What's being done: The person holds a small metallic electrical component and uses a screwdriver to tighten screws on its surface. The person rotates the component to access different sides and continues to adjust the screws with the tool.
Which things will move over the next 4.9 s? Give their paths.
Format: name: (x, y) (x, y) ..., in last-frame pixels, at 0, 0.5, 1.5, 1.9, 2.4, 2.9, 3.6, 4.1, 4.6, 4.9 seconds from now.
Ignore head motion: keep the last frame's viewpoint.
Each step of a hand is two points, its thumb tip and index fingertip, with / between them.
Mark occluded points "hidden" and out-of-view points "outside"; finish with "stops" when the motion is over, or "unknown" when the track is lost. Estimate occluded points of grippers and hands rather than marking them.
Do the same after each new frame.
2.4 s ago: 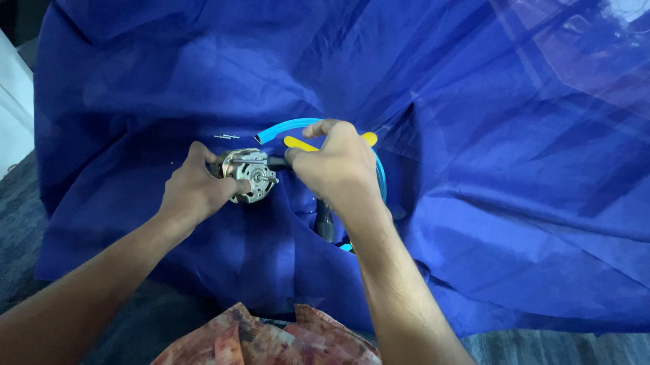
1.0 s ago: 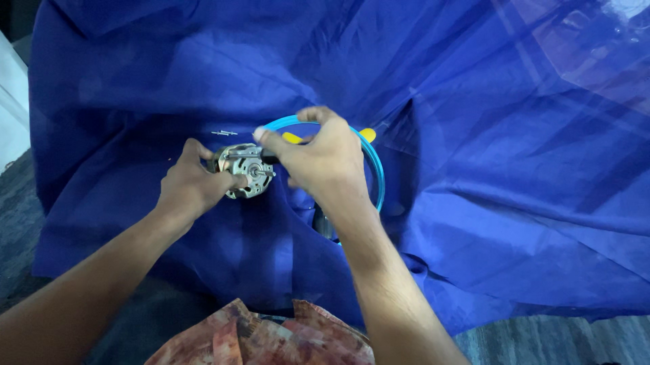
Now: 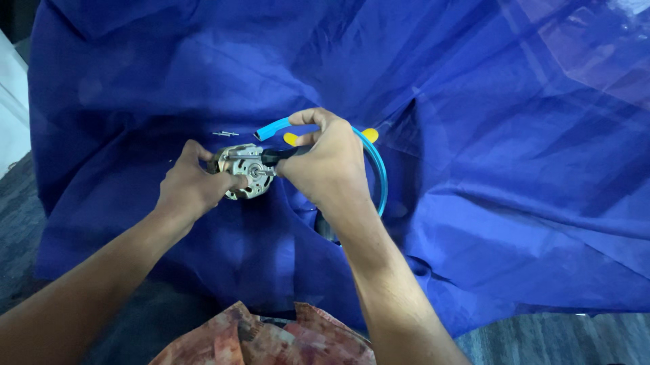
right hand: (273, 159)/(290, 113) (283, 161)/(287, 123) (278, 151)/(315, 115) (304, 149)/(302, 157) (283, 140)/(298, 169) (269, 145)/(300, 158) (289, 141)/(302, 168) (273, 146)/(308, 153) (260, 159)/(289, 134) (283, 144)/(308, 130)

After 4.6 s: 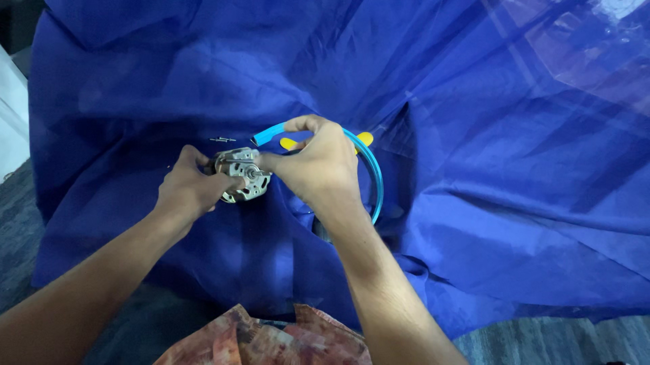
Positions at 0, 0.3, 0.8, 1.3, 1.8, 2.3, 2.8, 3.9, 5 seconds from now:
black-handled screwdriver: (266, 161) (269, 168) (268, 170) (270, 159) (274, 157) (280, 154) (284, 155) (288, 145) (287, 148)
right hand: (255, 161)/(284, 136) (278, 146)/(303, 132) (280, 146)/(289, 182) (274, 166)/(281, 132) (288, 129)/(295, 147) (292, 132)/(309, 156) (293, 138)/(323, 142) (309, 126)/(329, 138) (304, 122)/(323, 140)

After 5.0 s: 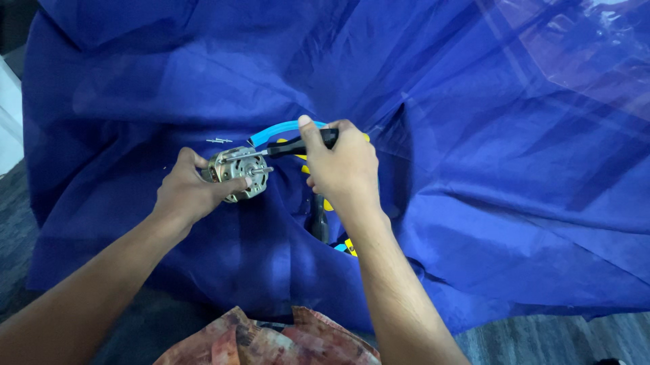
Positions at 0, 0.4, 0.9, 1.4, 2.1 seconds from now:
right hand: (301, 122)/(320, 140) (294, 129)/(314, 137) (292, 128)/(314, 152) (298, 127)/(315, 143) (297, 137)/(311, 118)

